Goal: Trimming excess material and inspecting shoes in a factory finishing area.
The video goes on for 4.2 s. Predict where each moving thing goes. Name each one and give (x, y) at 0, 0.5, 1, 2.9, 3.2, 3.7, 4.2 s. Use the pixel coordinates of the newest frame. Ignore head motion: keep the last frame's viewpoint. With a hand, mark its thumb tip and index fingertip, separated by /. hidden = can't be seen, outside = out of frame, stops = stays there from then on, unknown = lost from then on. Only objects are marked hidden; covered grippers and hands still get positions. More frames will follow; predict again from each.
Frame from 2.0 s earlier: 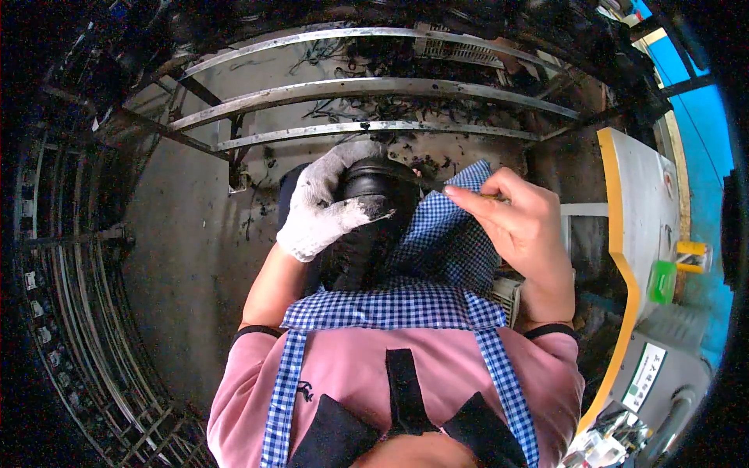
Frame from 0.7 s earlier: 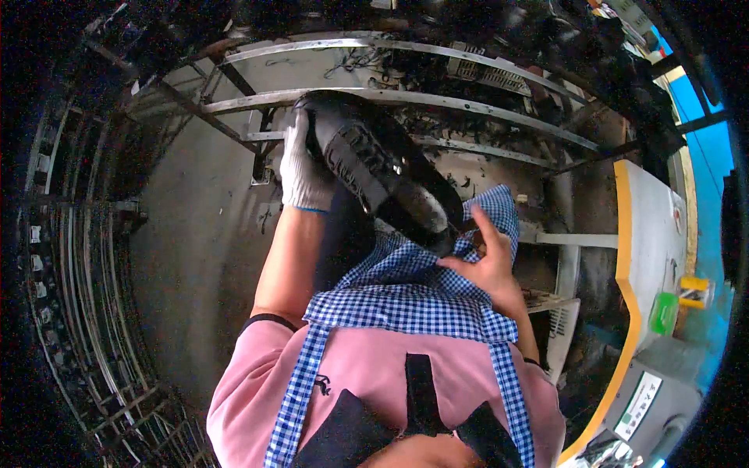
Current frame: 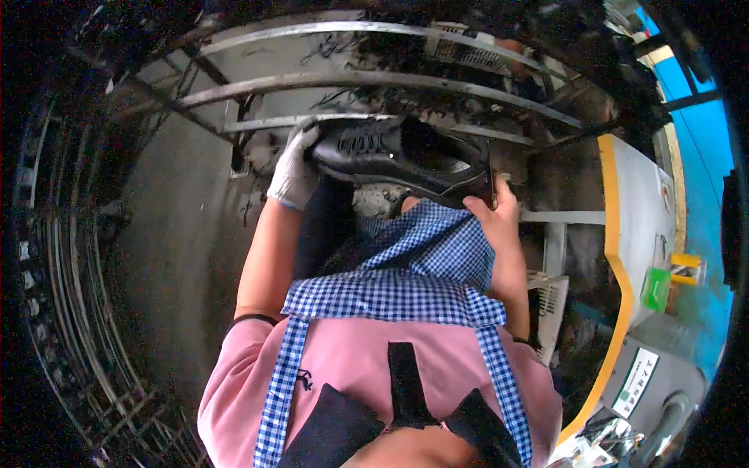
black leather shoe: (400, 158) (511, 153) hidden hidden hidden hidden hidden
black leather shoe: hidden hidden hidden (550, 169) (414, 167) (405, 204) (395, 206)
yellow-handled trimming knife: (491, 187) (470, 229) (710, 169) (598, 272) (470, 267) (491, 189) (450, 165)
left hand: (317, 133)/(323, 121) (435, 224)/(435, 151) (394, 194)/(399, 182) (398, 191)/(410, 177) (386, 127)/(372, 107) (401, 186)/(389, 129) (401, 188)/(400, 122)
right hand: (462, 200)/(472, 170) (433, 222)/(454, 190) (698, 152)/(701, 152) (581, 241)/(595, 249) (461, 256)/(474, 254) (457, 190)/(459, 173) (478, 184)/(462, 159)

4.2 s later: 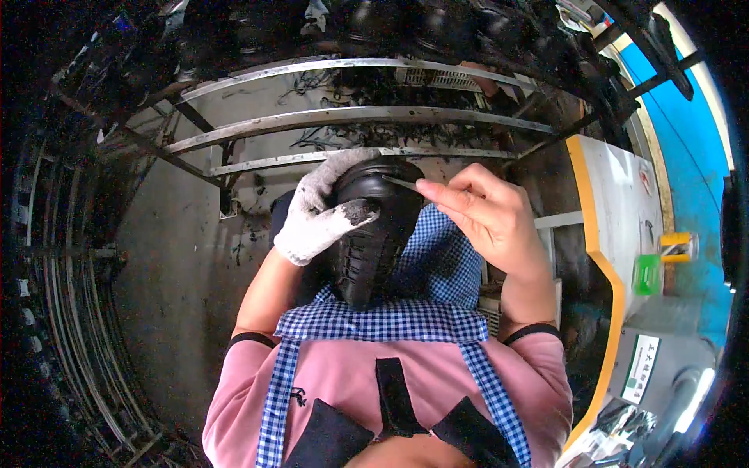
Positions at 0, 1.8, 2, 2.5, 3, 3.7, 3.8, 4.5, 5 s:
black leather shoe: (374, 232) (391, 203) (390, 205) (377, 191) (378, 188) (396, 187) (384, 195) (385, 200) (401, 181)
yellow-handled trimming knife: (419, 188) (426, 229) (466, 207) (422, 219) (461, 220) (456, 190) (446, 188) hidden hidden
left hand: (376, 214)/(371, 153) (395, 223)/(402, 205) (393, 224)/(399, 204) (394, 229)/(396, 206) (401, 226)/(408, 208) (388, 207)/(394, 189) (405, 234)/(412, 211) (316, 179)/(293, 133) (305, 172)/(314, 152)
right hand: (447, 203)/(428, 182) (424, 217)/(423, 209) (427, 208)/(433, 207) (434, 216)/(429, 204) (424, 220)/(431, 218) (424, 211)/(439, 167) (424, 221)/(438, 174) (451, 260)/(453, 232) (489, 206)/(467, 197)

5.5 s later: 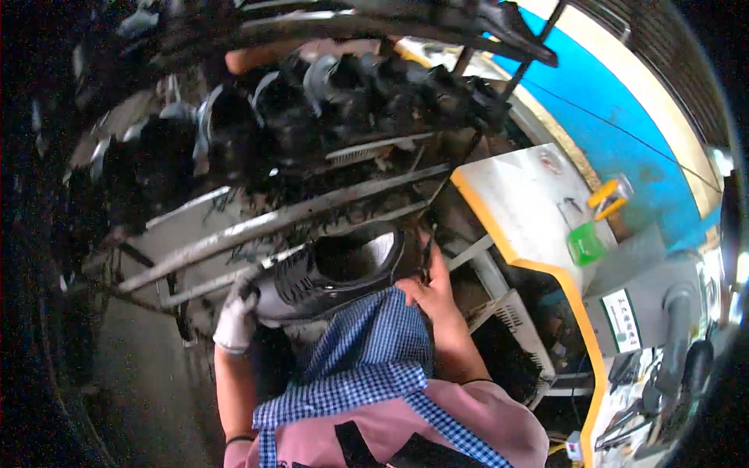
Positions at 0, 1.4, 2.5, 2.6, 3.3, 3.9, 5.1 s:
black leather shoe: (337, 274) (496, 24) (496, 24) (496, 24) hidden hidden hidden
black leather shoe: hidden (437, 3) outside (443, 1) (346, 267) (317, 292) (303, 347)
yellow-handled trimming knife: (428, 252) (537, 84) hidden hidden hidden hidden (325, 310)
left hand: (258, 300)/(256, 270) (295, 330)/(297, 320) (297, 335)/(296, 321) (298, 333)/(297, 319) (261, 282)/(261, 255) (273, 303)/(243, 270) (315, 333)/(302, 296)
right hand: (391, 288)/(408, 237) (540, 63)/(519, 63) (421, 16)/(464, 9) (435, 17)/(461, 17) (434, 270)/(433, 241) (376, 329)/(382, 296) (345, 314)/(325, 307)

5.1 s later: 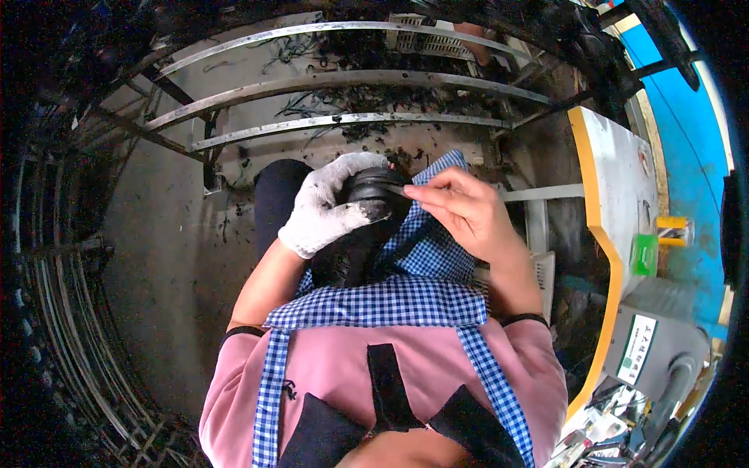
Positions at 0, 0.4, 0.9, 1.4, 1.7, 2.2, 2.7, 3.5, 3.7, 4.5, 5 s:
black leather shoe: (360, 228) (364, 227) (367, 228) (386, 229) (385, 235) (392, 231) (388, 231) (383, 224) (384, 226) (390, 223) (391, 226)
yellow-handled trimming knife: (407, 192) (413, 188) (420, 184) (445, 208) (623, 263) hidden hidden (529, 192) (539, 206) (621, 326) (579, 292)
long thin metal tool: hidden hidden hidden hidden hidden hidden hidden (458, 175) (460, 182) (643, 258) hidden
left hand: (385, 216)/(381, 165) (388, 212)/(385, 164) (390, 214)/(385, 168) (400, 229)/(403, 171) (391, 222)/(396, 175) (400, 224)/(405, 179) (397, 220)/(403, 177) (406, 203)/(414, 156) (407, 205)/(417, 160) (406, 205)/(416, 165) (404, 209)/(414, 171)
right hand: (427, 206)/(411, 189) (428, 205)/(413, 186) (441, 201)/(423, 183) (413, 223)/(423, 187) (621, 236)/(602, 237) (647, 271)/(650, 272) (654, 279)/(653, 276) (499, 179)/(490, 174) (503, 190)/(500, 181) (635, 275)/(640, 268) (655, 265)/(661, 265)

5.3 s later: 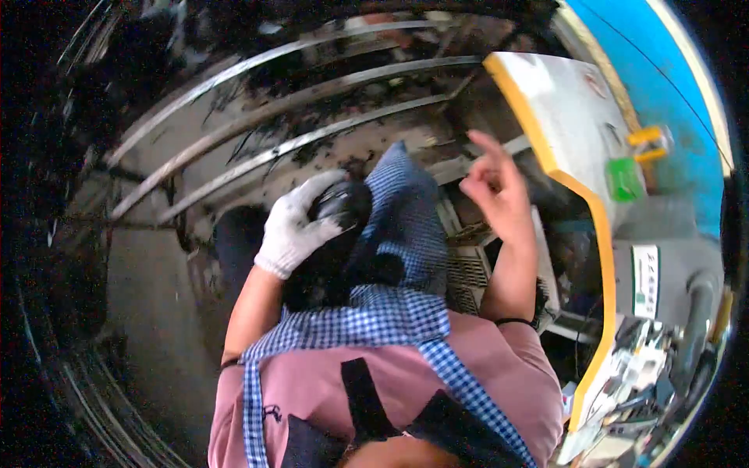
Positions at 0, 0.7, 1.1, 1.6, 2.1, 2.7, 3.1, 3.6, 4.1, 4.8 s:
black leather shoe: (330, 243) (328, 257) (330, 254) (332, 254) (326, 251) (328, 251) (330, 252) (331, 253) (309, 248) (296, 206)
yellow-handled trimming knife: (502, 238) (365, 208) (366, 205) (382, 205) (378, 197) (363, 199) (362, 203) (367, 204) (390, 177) hidden
left hand: (341, 224)/(337, 178) (344, 249)/(330, 197) (343, 239)/(331, 196) (344, 239)/(333, 197) (335, 238)/(325, 195) (339, 240)/(327, 195) (340, 240)/(326, 198) (342, 243)/(326, 201) (318, 234)/(302, 194) (209, 183)/(225, 164)
right hand: (475, 180)/(479, 152) (390, 216)/(363, 213) (391, 212)/(364, 209) (409, 211)/(376, 207) (408, 204)/(375, 199) (393, 204)/(363, 201) (387, 206)/(360, 204) (395, 206)/(368, 205) (382, 190)/(363, 158) (353, 264)/(363, 188)

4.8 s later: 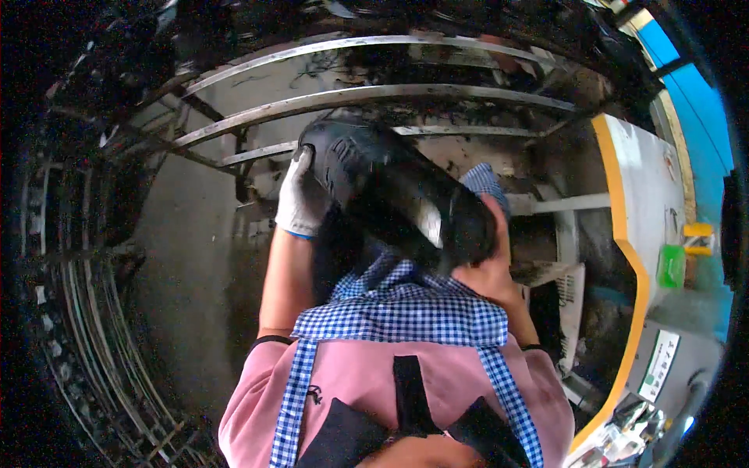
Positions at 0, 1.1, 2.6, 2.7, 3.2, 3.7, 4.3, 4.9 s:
black leather shoe: (396, 197) (399, 186) (357, 158) (356, 156) (352, 159) (351, 166) (387, 165) (403, 174)
yellow-handled trimming knife: hidden (451, 197) (426, 171) (425, 169) (416, 169) (415, 171) (477, 189) hidden
left hand: (305, 144)/(324, 131) (397, 199)/(404, 180) (378, 216)/(382, 171) (381, 217)/(380, 170) (385, 192)/(380, 174) (386, 196)/(382, 174) (378, 218)/(385, 185) (441, 250)/(432, 247)
right hand: (434, 269)/(468, 200) (432, 202)/(435, 173) (440, 208)/(433, 178) (436, 209)/(429, 177) (432, 204)/(423, 174) (425, 210)/(421, 176) (452, 192)/(460, 178) (433, 258)/(456, 191)

